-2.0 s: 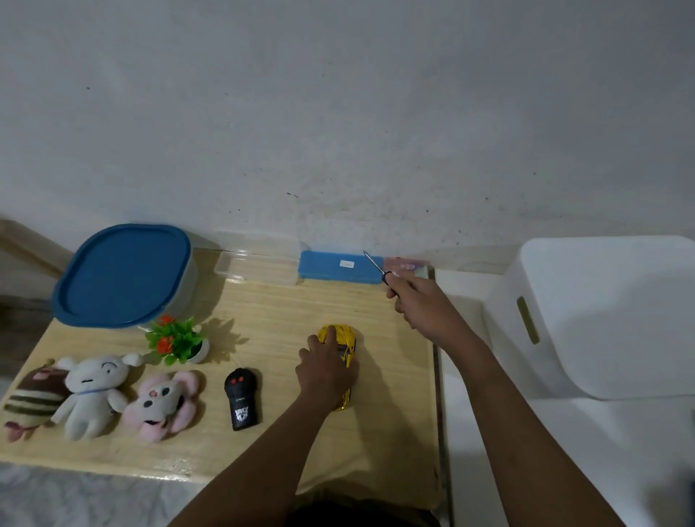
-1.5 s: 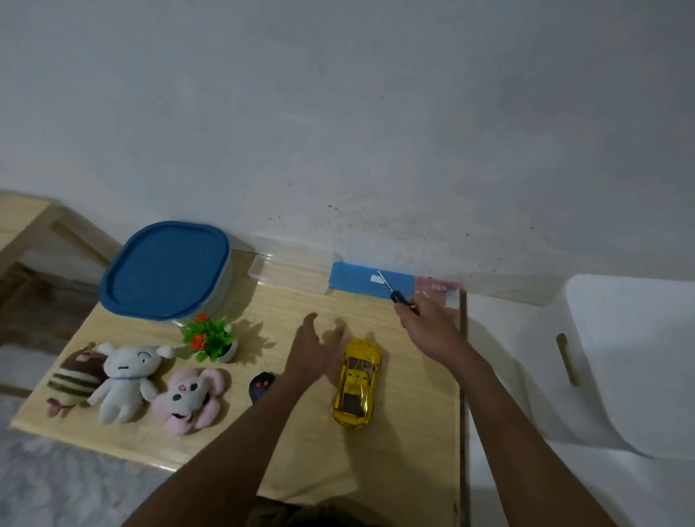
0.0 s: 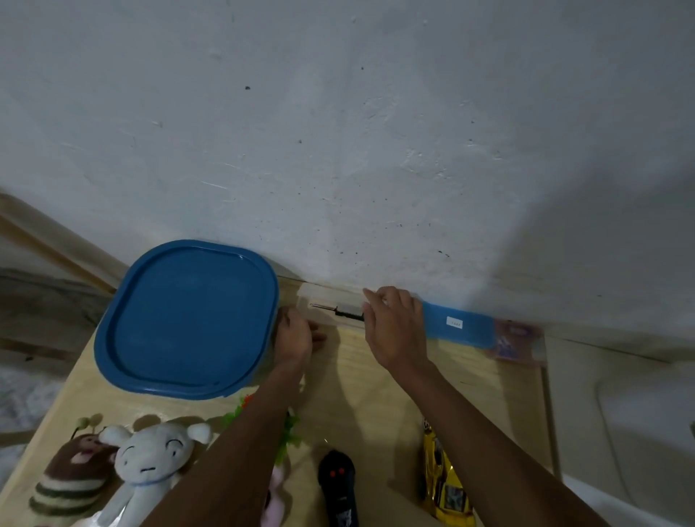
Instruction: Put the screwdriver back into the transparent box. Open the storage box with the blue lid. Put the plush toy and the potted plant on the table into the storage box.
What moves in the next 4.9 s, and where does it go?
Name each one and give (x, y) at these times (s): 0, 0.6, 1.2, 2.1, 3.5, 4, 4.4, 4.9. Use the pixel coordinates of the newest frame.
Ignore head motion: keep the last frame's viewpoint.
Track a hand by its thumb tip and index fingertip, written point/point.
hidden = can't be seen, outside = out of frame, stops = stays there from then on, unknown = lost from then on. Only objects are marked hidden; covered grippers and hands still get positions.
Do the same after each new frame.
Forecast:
slim transparent box: (337, 308) (341, 305) (340, 299) (350, 298) (350, 298) hidden hidden hidden
blue storage box lid: (188, 318) (188, 318) (188, 318) (199, 318) (165, 292) (279, 302) (358, 349) (351, 358)
left hand: (293, 307)/(311, 316) (307, 307)/(303, 304) (306, 301)/(302, 298) (105, 337)/(84, 317) (90, 321)/(114, 316) (98, 320)/(115, 315) (95, 324)/(112, 319) (100, 339)/(79, 321)
right hand: (370, 304)/(370, 291) (373, 333)/(360, 309) (367, 325)/(360, 301) (290, 392)/(281, 372) (177, 356)/(160, 322) (312, 373)/(292, 339) (373, 444)/(364, 386) (293, 412)/(300, 391)

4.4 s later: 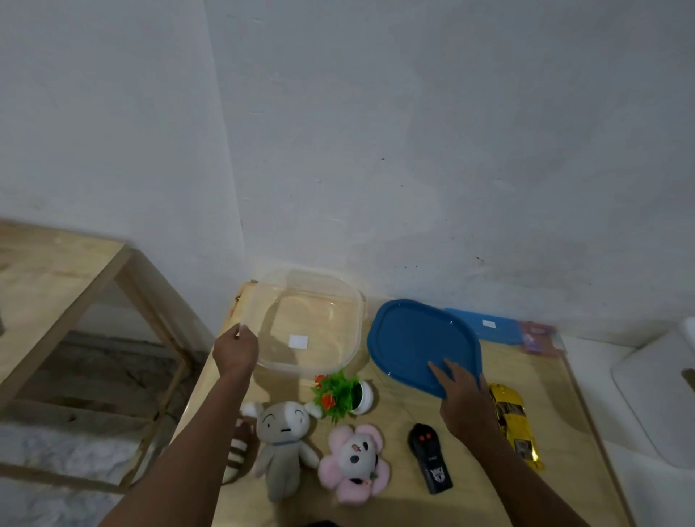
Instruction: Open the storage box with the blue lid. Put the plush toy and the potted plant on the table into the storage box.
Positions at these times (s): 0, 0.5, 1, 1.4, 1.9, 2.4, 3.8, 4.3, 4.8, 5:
brown striped bee plush: (237, 449) (237, 449) (237, 449) (227, 440) (228, 438) (225, 447) hidden (285, 303) (280, 313) (284, 316)
white dog plush: (282, 443) (282, 443) (282, 443) (286, 442) (288, 441) (289, 442) (297, 317) (288, 323) stops
pink flower plush: (354, 462) (354, 462) (354, 462) (354, 462) (354, 462) (340, 478) (336, 331) (322, 319) (316, 296) (316, 296)
small potted plant: (342, 396) (342, 396) (336, 392) (360, 390) (364, 444) (363, 455) (353, 307) (319, 308) (327, 289) (317, 284)
left hand: (241, 326)/(242, 328) (254, 331)/(227, 325) (292, 422)/(238, 398) (314, 430)/(259, 406) (313, 436)/(263, 413) (312, 433)/(261, 417) (303, 347)/(300, 300) (279, 294)/(290, 284) (260, 304)/(259, 305) (260, 316)/(259, 308)
right hand: (451, 419)/(436, 372) (393, 383)/(394, 370) (340, 405)/(352, 366) (346, 412)/(360, 389) (354, 482)/(358, 450) (350, 488)/(368, 434) (355, 332)/(354, 328) (319, 333)/(324, 329) (315, 303)/(322, 304) (304, 298)/(312, 294)

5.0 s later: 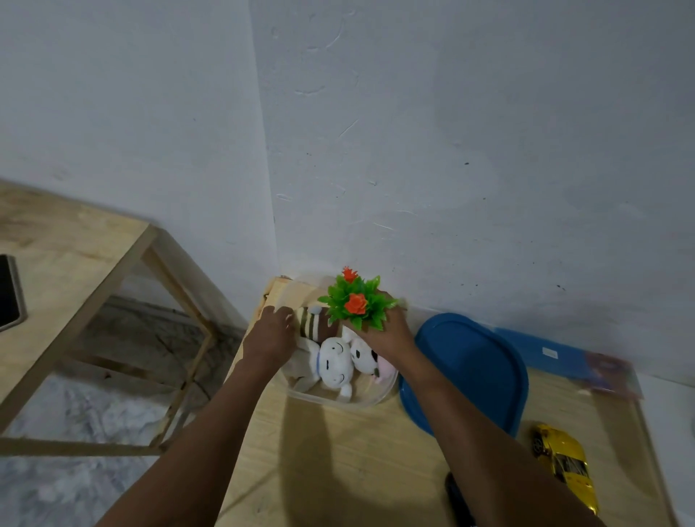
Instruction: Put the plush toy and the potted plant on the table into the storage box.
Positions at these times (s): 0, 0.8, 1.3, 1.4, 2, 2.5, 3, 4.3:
small potted plant: (357, 301) (332, 332) (347, 320) (347, 320) (358, 315) (371, 314) (360, 315) (370, 317)
left hand: (290, 322)/(289, 311) (291, 330)/(301, 324) (296, 330)/(307, 324) (296, 331)/(307, 324) (296, 330)/(308, 323) (298, 330)/(308, 324) (298, 329)/(308, 323) (285, 319)/(276, 299)
right hand: (341, 316)/(350, 310) (337, 350)/(344, 309) (360, 333)/(363, 305) (361, 335)/(363, 299) (355, 318)/(362, 304) (371, 316)/(383, 310) (354, 312)/(376, 309) (442, 390)/(448, 378)

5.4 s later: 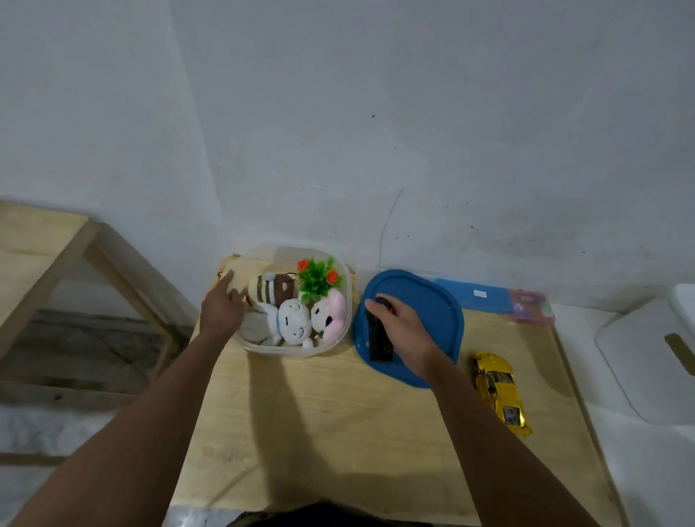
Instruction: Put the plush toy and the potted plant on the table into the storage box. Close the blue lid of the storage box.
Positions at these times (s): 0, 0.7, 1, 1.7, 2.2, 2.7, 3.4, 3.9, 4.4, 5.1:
blue storage box lid: (409, 326) (409, 326) (409, 326) (409, 326) (409, 326) (409, 326) (409, 326) (405, 326) (407, 306) (309, 295)
black remote control: (380, 329) (289, 232) (270, 238) (265, 265) (262, 269) (272, 269) (272, 269) (272, 269) (272, 269) hidden
left hand: (234, 292)/(231, 275) (235, 266)/(243, 260) (245, 281)/(250, 292) (249, 298)/(252, 296) (254, 307)/(256, 299) (257, 313)/(256, 313) (251, 296)/(252, 292) (220, 287)/(226, 295) (223, 292)/(224, 289) (218, 272)/(233, 291)
right hand: (366, 301)/(364, 307) (288, 246)/(280, 223) (268, 252)/(262, 226) (271, 264)/(267, 256) (270, 271)/(267, 274) (324, 291)/(316, 288) (385, 314)/(399, 299) (426, 345)/(456, 329) (454, 301)/(467, 295) (367, 275)/(367, 263)

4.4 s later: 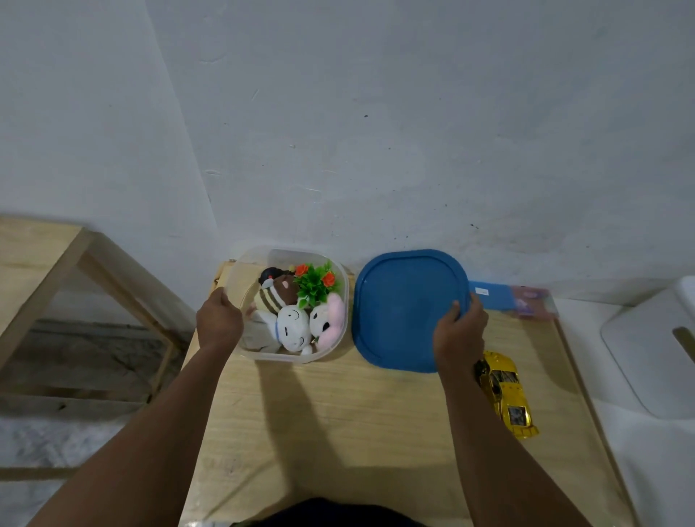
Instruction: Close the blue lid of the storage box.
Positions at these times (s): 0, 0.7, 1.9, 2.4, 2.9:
blue storage box lid: (412, 310) (308, 300) (286, 301) (283, 299) (284, 294)
left hand: (223, 301)/(224, 297) (218, 281)/(234, 300) (234, 287)/(233, 274) (238, 286)/(234, 261) (241, 281)/(237, 258)
right hand: (460, 303)/(473, 297) (369, 279)/(369, 266) (341, 293)/(352, 274) (328, 293)/(345, 268) (323, 289)/(346, 270)

